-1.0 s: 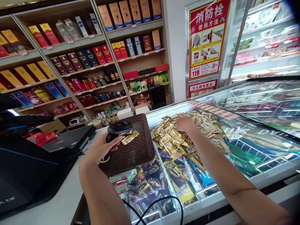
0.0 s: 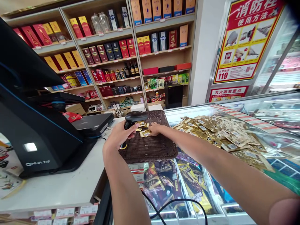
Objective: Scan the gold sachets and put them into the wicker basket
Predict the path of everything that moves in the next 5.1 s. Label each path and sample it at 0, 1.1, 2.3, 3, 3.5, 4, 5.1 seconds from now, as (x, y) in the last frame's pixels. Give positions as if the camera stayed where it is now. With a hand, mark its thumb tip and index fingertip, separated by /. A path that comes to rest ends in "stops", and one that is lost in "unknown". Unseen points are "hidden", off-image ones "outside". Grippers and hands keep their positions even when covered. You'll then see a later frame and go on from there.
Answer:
black barcode scanner: (134, 118) (153, 116) (144, 117) (129, 119) (133, 115) (154, 115) (170, 116)
gold sachet: (145, 133) hidden (203, 122) hidden hidden hidden hidden
gold sachet: hidden hidden hidden hidden hidden (175, 120) (194, 120)
left hand: (142, 124)/(135, 128) (157, 126)/(150, 129) (151, 126)/(142, 128) (137, 123)/(130, 129) (141, 121)/(133, 127) (158, 126)/(151, 128) (175, 126)/(166, 128)

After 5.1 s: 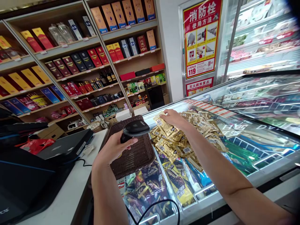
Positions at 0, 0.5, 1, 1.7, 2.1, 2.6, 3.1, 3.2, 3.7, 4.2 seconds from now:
black barcode scanner: (134, 129) (108, 134) (104, 135) (105, 134) (106, 134) (104, 134) (117, 136) (123, 135) (126, 134) (127, 133)
gold sachet: (122, 137) (122, 137) (124, 136) (125, 135) (126, 136) (127, 137) (144, 132) (147, 132) (149, 130) (150, 129)
left hand: (138, 139)/(133, 141) (116, 136)/(111, 138) (111, 139)/(109, 140) (112, 139)/(110, 139) (111, 139)/(110, 140) (111, 138)/(109, 140) (120, 143)/(120, 143) (126, 143)/(125, 142) (128, 144)/(127, 142) (130, 142)/(128, 142)
right hand: (161, 115)/(163, 117) (151, 122)/(152, 121) unknown

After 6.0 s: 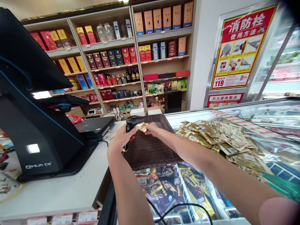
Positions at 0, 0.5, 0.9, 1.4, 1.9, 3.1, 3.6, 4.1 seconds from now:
black barcode scanner: (134, 121) (158, 114) (171, 114) (171, 113) (169, 108) (271, 100) (283, 111) (259, 106)
gold sachet: (142, 128) (189, 112) (204, 109) (204, 116) hidden hidden hidden hidden
left hand: (141, 126)/(136, 130) (162, 121)/(154, 126) (178, 122)/(168, 126) (177, 122)/(167, 126) (178, 114)/(166, 120) unknown
right hand: (144, 123)/(145, 123) (187, 118)/(189, 116) (195, 117)/(197, 114) (205, 121)/(203, 114) (203, 121)/(202, 120) (257, 113)/(251, 114) (262, 119)/(258, 123) (248, 115)/(247, 119)

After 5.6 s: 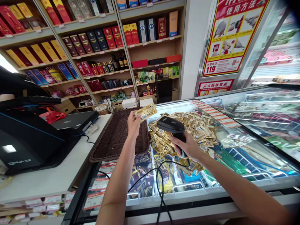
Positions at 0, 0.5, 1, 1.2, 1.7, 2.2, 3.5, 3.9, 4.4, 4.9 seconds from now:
black barcode scanner: (172, 127) (171, 128) (179, 121) (190, 114) (192, 112) (187, 116) (183, 120) (190, 115) (187, 116) (178, 123)
gold sachet: (146, 112) (123, 113) (122, 132) stops
gold sachet: hidden hidden hidden hidden (174, 118) (158, 117) hidden (126, 141) stops
gold sachet: hidden hidden hidden hidden hidden hidden hidden (168, 123) (160, 119) (151, 117)
left hand: (141, 113)/(139, 113) (120, 115)/(121, 111) (108, 116)/(105, 114) (124, 111)/(122, 109) (173, 116)/(171, 117) (151, 114)/(149, 114) (132, 121)/(134, 120) (172, 123)/(168, 125) (161, 118)/(158, 118) (147, 119)/(146, 121)
right hand: (169, 138)/(171, 139) (169, 140)/(172, 141) (176, 131)/(176, 131) (184, 122)/(184, 123) (187, 118)/(188, 122) (183, 122)/(184, 126) (180, 128)/(183, 132) (186, 122)/(188, 126) (184, 123)/(186, 128) (177, 133)/(180, 138)

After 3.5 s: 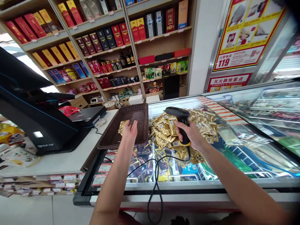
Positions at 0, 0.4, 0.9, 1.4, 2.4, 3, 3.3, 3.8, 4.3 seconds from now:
black barcode scanner: (179, 115) (186, 110) (183, 112) (174, 118) (178, 115) (184, 112) (183, 113) (173, 119) (173, 120)
gold sachet: hidden (167, 118) (159, 114) (150, 113) hidden (118, 133) stops
gold sachet: hidden hidden hidden hidden hidden (163, 120) (154, 115) (153, 111) (152, 112)
left hand: (134, 115)/(135, 115) (171, 118)/(168, 121) (161, 114)/(158, 113) (147, 114)/(147, 115) unknown
right hand: (174, 122)/(178, 126) (181, 117)/(184, 121) (179, 118)/(181, 123) (171, 126)/(174, 131) (175, 123)/(179, 129) (180, 118)/(184, 124) (179, 119)/(182, 126) (170, 128)/(176, 133) (169, 128)/(175, 133)

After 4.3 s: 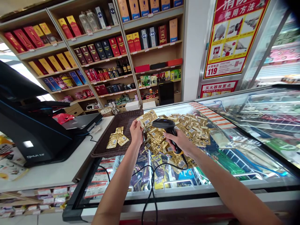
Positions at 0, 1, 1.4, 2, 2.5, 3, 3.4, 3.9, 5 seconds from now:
black barcode scanner: (165, 126) (170, 119) (170, 119) (174, 118) stops
gold sachet: (147, 119) (162, 132) (163, 132) (167, 137) stops
left hand: (141, 119)/(141, 121) (166, 132)/(163, 136) (165, 131)/(162, 135) (164, 132)/(165, 130) stops
right hand: (163, 134)/(169, 139) (166, 132)/(168, 127) (166, 132)/(169, 126) (166, 131)/(171, 126) stops

